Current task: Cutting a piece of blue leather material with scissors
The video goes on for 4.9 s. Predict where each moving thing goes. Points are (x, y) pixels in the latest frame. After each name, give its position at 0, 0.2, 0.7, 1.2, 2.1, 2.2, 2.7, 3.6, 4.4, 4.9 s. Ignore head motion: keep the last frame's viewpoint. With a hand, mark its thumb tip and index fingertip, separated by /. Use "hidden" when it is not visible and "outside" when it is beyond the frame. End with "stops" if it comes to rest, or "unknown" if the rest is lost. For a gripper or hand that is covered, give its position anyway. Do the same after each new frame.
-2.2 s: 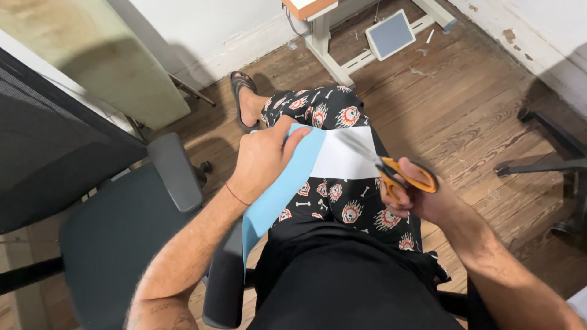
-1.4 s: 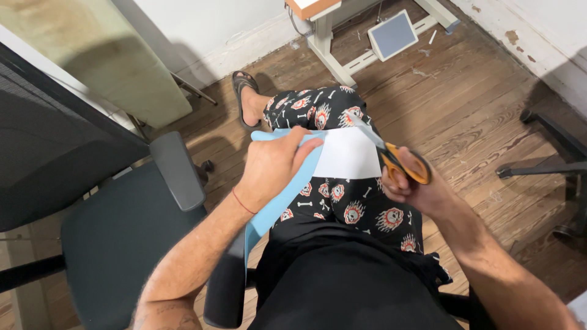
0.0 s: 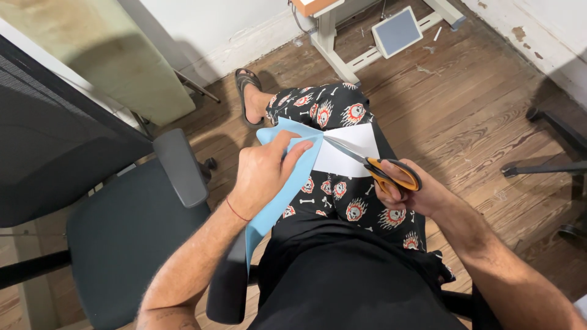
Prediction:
orange and black scissors: (369, 163) (379, 156) (366, 162) (364, 157) (360, 163) (358, 163) (353, 163) (349, 164) (388, 103) (391, 105)
blue leather piece with white panel: (297, 174) (295, 174) (293, 174) (291, 174) (289, 176) (287, 176) (283, 176) (278, 174) (314, 163) (308, 160)
left hand: (308, 147)/(297, 143) (304, 147)/(292, 143) (300, 149)/(288, 145) (299, 151)/(288, 147) (293, 152)/(281, 149) (296, 156)/(285, 151) (289, 154)/(281, 151) (280, 149)/(271, 147) (330, 129)/(310, 115) (310, 113)/(289, 117)
right hand: (385, 161)/(397, 199) (392, 152)/(399, 191) (383, 157)/(393, 198) (380, 153)/(390, 191) (378, 160)/(389, 200) (373, 159)/(385, 199) (362, 162)/(374, 196) (359, 166)/(372, 199) (371, 118)/(375, 140) (372, 121)/(371, 135)

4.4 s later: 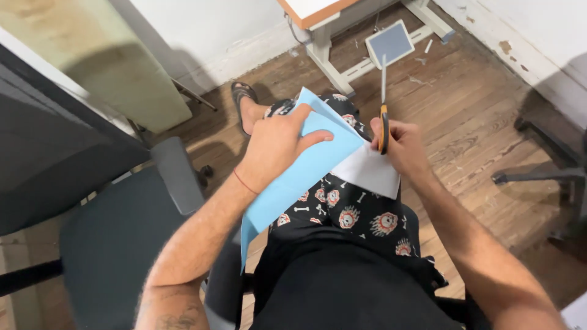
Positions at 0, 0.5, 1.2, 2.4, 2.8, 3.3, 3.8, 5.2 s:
orange and black scissors: (383, 108) (386, 110) (383, 184) (381, 176) (414, 156) (377, 167) (377, 172) (374, 178)
blue leather piece with white panel: (312, 165) (306, 162) (307, 165) (314, 142) (305, 160) (291, 168) (291, 172) (290, 178)
left hand: (328, 131)/(308, 118) (308, 116)/(287, 120) (305, 126)/(300, 124) (315, 148)/(325, 143) (302, 134)/(309, 124) (279, 142)/(278, 133) (277, 143)/(273, 141) (265, 165)/(258, 178)
right hand: (367, 123)/(370, 144) (367, 126)/(367, 138) (413, 186)/(394, 225) (410, 174)/(406, 213) (441, 152)/(423, 195) (403, 153)/(374, 182) (398, 164)/(410, 198) (387, 180)/(405, 204)

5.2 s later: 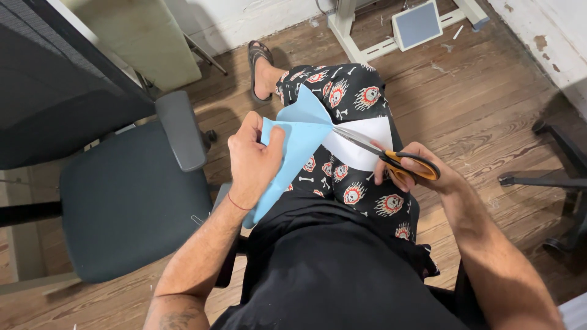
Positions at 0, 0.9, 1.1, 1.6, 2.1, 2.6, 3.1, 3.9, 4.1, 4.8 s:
orange and black scissors: (385, 156) (379, 159) (376, 159) (374, 156) (428, 131) (402, 136) (402, 141) (409, 134) (400, 126) (390, 141)
blue leather piece with white panel: (297, 147) (288, 151) (289, 149) (283, 148) (308, 145) (309, 150) (310, 164) (309, 159) (311, 166) (299, 163)
left hand: (273, 131)/(264, 143) (256, 130)/(246, 142) (260, 130)/(248, 144) (251, 125)/(241, 139) (304, 99)/(301, 105) (290, 107)/(295, 71) (344, 120)/(340, 117) (342, 115)/(346, 114) (352, 117)/(352, 117) (324, 121)/(320, 126)
right hand: (400, 159)/(413, 187) (395, 169)/(405, 194) (388, 172)/(400, 195) (382, 170)/(396, 194) (445, 146)/(430, 169) (429, 135)/(419, 174) (430, 139)/(427, 175) (440, 138)/(433, 170) (432, 135)/(428, 163) (405, 139)/(415, 170)

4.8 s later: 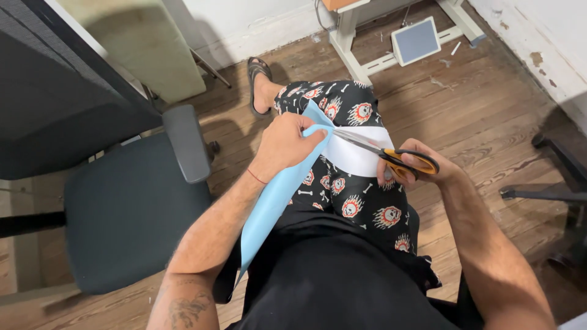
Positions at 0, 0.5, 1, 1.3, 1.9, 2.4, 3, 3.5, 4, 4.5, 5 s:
orange and black scissors: (385, 154) (385, 156) (410, 138) (426, 128) (398, 152) (395, 152) (395, 151) (424, 136) (401, 153) (403, 157) (404, 163)
blue leather piece with white panel: (297, 174) (295, 173) (293, 176) (330, 179) (305, 171) (300, 171) (293, 170) (315, 186) (303, 175) (299, 177) (297, 178)
left hand: (321, 133)/(317, 138) (318, 135)/(314, 143) (327, 136)/(324, 135) (368, 136)/(367, 136) (329, 135)/(330, 133) (329, 137)/(330, 133) (320, 137)/(318, 135) (360, 143)/(363, 144) (333, 140)/(332, 135) (328, 145)/(327, 139) (327, 145)/(327, 141)
right hand: (399, 152)/(410, 183) (396, 154)/(409, 183) (432, 146)/(425, 176) (464, 140)/(443, 176) (425, 147)/(431, 179) (426, 147)/(435, 177) (419, 146)/(432, 175) (457, 144)/(448, 169) (427, 146)/(435, 175) (432, 148)/(438, 178) (433, 154)/(439, 184)

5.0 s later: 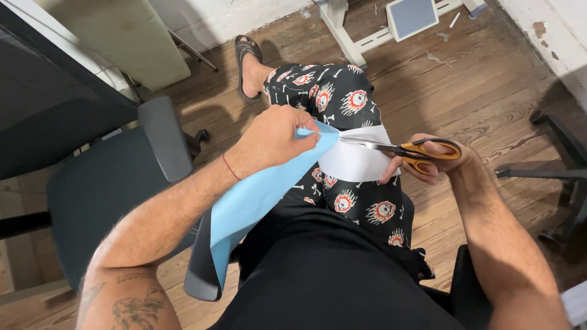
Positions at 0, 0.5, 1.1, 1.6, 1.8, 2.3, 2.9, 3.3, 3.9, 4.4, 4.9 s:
orange and black scissors: (399, 150) (393, 149) (426, 119) (430, 152) (414, 144) (401, 148) (398, 152) (426, 145) (386, 102) (381, 165) (377, 169)
blue leather piece with white panel: (286, 172) (283, 176) (290, 182) (298, 182) (297, 180) (291, 183) (280, 183) (279, 182) (288, 179) (282, 183) (284, 185)
left hand: (317, 136)/(317, 131) (318, 138)/(317, 135) (344, 150)/(328, 138) (356, 129)/(350, 121) (346, 132)/(334, 124) (331, 138)/(328, 131) (337, 138)/(326, 141) (339, 138)/(321, 143) (323, 134)/(322, 132) (326, 143)/(325, 138) (329, 145)/(328, 140)
right hand: (430, 141)/(436, 172) (422, 139)/(434, 173) (449, 133)/(433, 162) (458, 174)/(452, 186) (449, 150)/(445, 178) (429, 144)/(428, 174) (420, 151)/(431, 188) (457, 157)/(446, 185) (360, 123)/(350, 136) (399, 168)/(397, 205) (390, 172)/(398, 213)

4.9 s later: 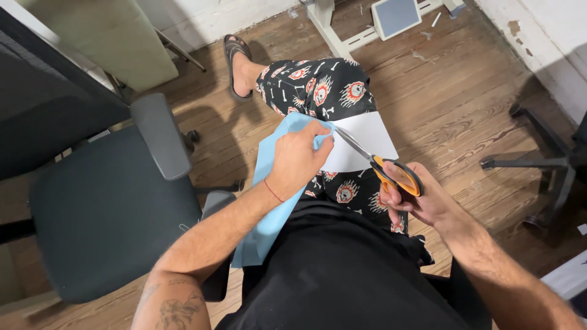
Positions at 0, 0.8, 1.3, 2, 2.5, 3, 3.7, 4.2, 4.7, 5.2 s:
orange and black scissors: (375, 161) (371, 174) (371, 127) (363, 173) (361, 174) (388, 110) (394, 100) (396, 145) (382, 170) (397, 161)
blue leather piece with white panel: (283, 182) (283, 182) (286, 185) (283, 180) (282, 178) (285, 171) (292, 162) stops
left hand: (327, 140)/(326, 136) (324, 143)/(320, 142) (314, 137)/(319, 130) (313, 142)/(323, 130) (311, 141)/(322, 131) (321, 134)/(331, 125) (332, 132)/(341, 124) (326, 131)/(337, 125) (327, 134)/(338, 130) (324, 135)/(335, 131)
right hand: (388, 163)/(397, 203) (385, 178)/(388, 217) (363, 152)/(363, 172) (371, 178)/(378, 217) (369, 179)/(376, 214) (356, 143)/(358, 135) (390, 113)/(369, 131) (390, 168)/(400, 188) (402, 170)/(400, 208) (411, 167)/(411, 202)

